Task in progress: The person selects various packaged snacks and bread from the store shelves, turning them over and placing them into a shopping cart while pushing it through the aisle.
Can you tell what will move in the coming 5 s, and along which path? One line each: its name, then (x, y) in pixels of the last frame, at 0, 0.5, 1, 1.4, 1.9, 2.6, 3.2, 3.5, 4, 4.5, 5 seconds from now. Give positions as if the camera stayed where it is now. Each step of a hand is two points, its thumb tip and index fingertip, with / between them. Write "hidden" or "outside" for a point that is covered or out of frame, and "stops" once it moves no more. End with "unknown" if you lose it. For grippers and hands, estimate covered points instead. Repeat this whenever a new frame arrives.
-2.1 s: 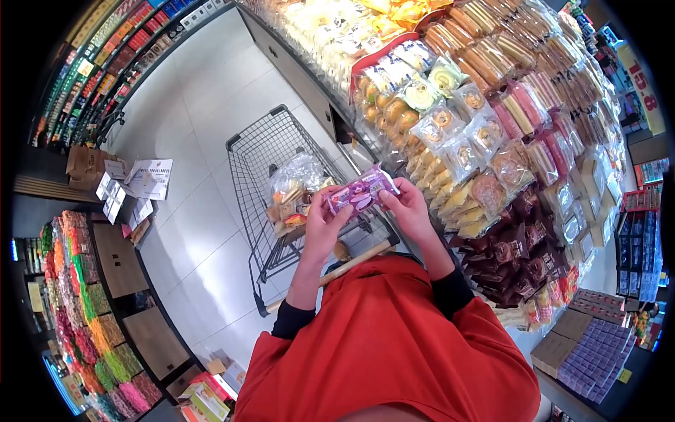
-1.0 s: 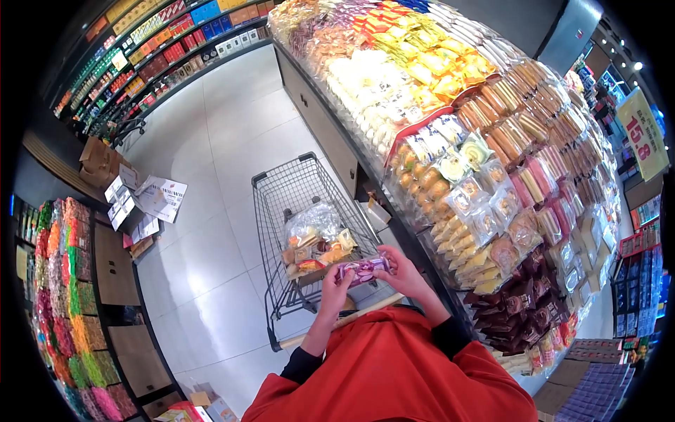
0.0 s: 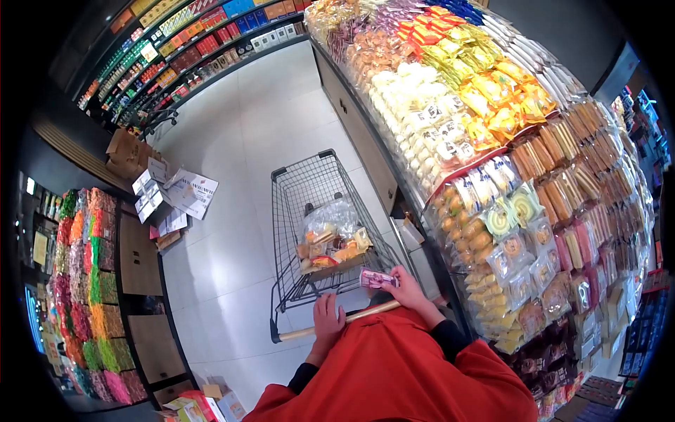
wire shopping cart: (322, 234) (311, 185) (295, 144) (290, 124) (296, 105) (293, 96) (291, 102) (290, 103) (287, 102) (286, 98) (290, 92)
purple snack packet: (379, 280) (354, 227) (335, 166) (327, 135) (360, 27) (401, 3) hidden hidden hidden hidden hidden
yellow snack packet: hidden hidden hidden hidden hidden hidden (303, 112) (311, 127) (301, 97) (302, 62) (303, 70)
left hand: (340, 306)/(334, 294) (318, 246)/(314, 233) (300, 187)/(297, 175) (292, 155)/(291, 145) (291, 128)/(291, 120) (293, 111)/(293, 103) (292, 112)/(294, 105) (291, 112)/(294, 107) (286, 108)/(289, 101) (285, 98)/(287, 94) (298, 68)/(301, 68)
right hand: (384, 285)/(392, 275) (360, 230)/(367, 220) (340, 170)/(346, 162) (332, 135)/(337, 126) (364, 27)/(375, 23) (394, 2)/outside (309, 111)/(311, 112) (307, 131)/(311, 133) (305, 95)/(307, 94) (308, 57)/(310, 57) (308, 62)/(312, 63)

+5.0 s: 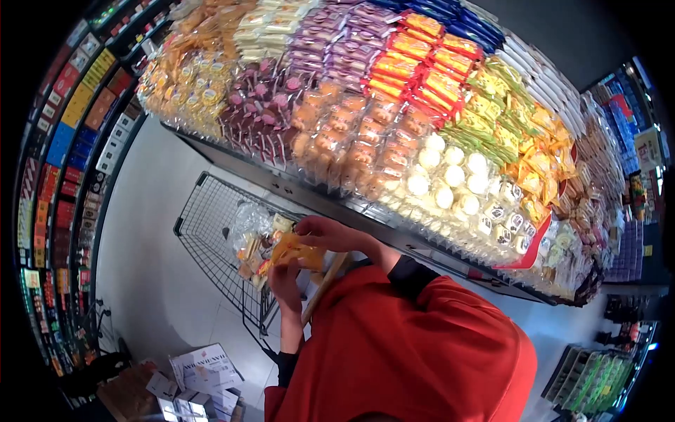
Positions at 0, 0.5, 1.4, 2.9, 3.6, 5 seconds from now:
yellow snack packet: (296, 252) (317, 235) (330, 225) (342, 218) (343, 220) (553, 143)
left hand: (293, 260)/(290, 253) (307, 252)/(303, 240) (324, 241)/(316, 230) (334, 236)/(329, 224) (336, 240)/(331, 227) (388, 251)/(386, 243)
right hand: (303, 244)/(297, 232) (340, 236)/(335, 222) (357, 238)/(351, 215) (363, 228)/(358, 208) (369, 232)/(365, 216) (550, 146)/(563, 152)

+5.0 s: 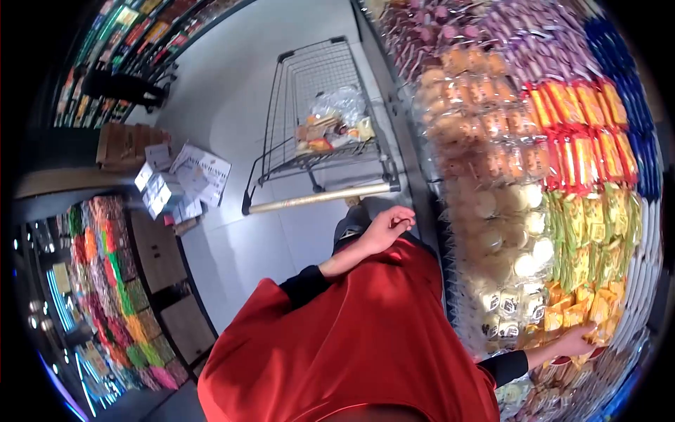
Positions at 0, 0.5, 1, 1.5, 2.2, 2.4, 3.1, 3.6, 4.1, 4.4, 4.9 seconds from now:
wire shopping cart: (320, 121) (320, 121) (308, 96) (319, 92) (305, 96) stops
yellow snack packet: (599, 322) (586, 292) hidden hidden hidden hidden hidden hidden hidden hidden hidden
red and yellow snack packet: hidden hidden (311, 135) (314, 134) (324, 83) (330, 86) (364, 120) (424, 111) (422, 133) (454, 135) (563, 141)
left hand: (407, 222)/(413, 215) (344, 180)/(352, 176) (323, 139)/(322, 138) (325, 142)/(324, 139) (304, 70)/(317, 72) (309, 74)/(322, 72) (340, 113)/(344, 98) (395, 134)/(403, 111) (398, 120)/(403, 100) (428, 132)/(430, 109) (429, 135)/(438, 116)
right hand: (596, 320)/(595, 339) (583, 272)/(603, 285) (342, 176)/(346, 169) (347, 174)/(347, 170) (332, 153)/(334, 146) (356, 116)/(346, 111) (379, 141)/(395, 122) (414, 138)/(426, 134) (432, 146)/(459, 129) (461, 160)/(503, 142) (554, 164)/(576, 161)

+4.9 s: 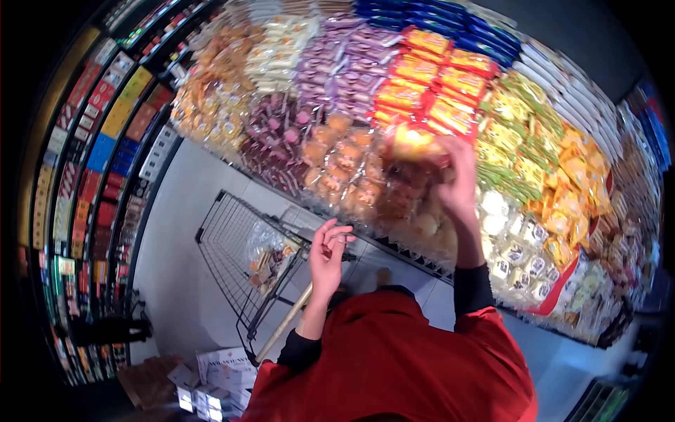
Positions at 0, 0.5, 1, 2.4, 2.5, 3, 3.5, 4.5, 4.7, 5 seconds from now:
red and yellow snack packet: (416, 143) (455, 115) hidden hidden hidden hidden hidden hidden hidden hidden
small pastry in clear wrapper: hidden (227, 273) (251, 271) (294, 272) (337, 298) (437, 351) (470, 358) (598, 344) (609, 325) (600, 312)
left hand: (340, 239)/(334, 220) (276, 272)/(275, 264) (267, 278)/(263, 278) (295, 277)/(289, 262) (333, 300)/(330, 282) (413, 338)/(422, 321) (448, 344)/(453, 332) (527, 354)/(529, 348) (487, 331)/(488, 324) (389, 342)/(381, 337)
right hand: (426, 165)/(437, 143) (445, 108)/(464, 89) (292, 257)/(288, 252) (318, 298)/(325, 275) (334, 307)/(346, 281) (426, 352)/(439, 335) (460, 357)/(465, 347) (586, 340)/(586, 338) (598, 323)/(601, 323) (595, 313)/(601, 310)

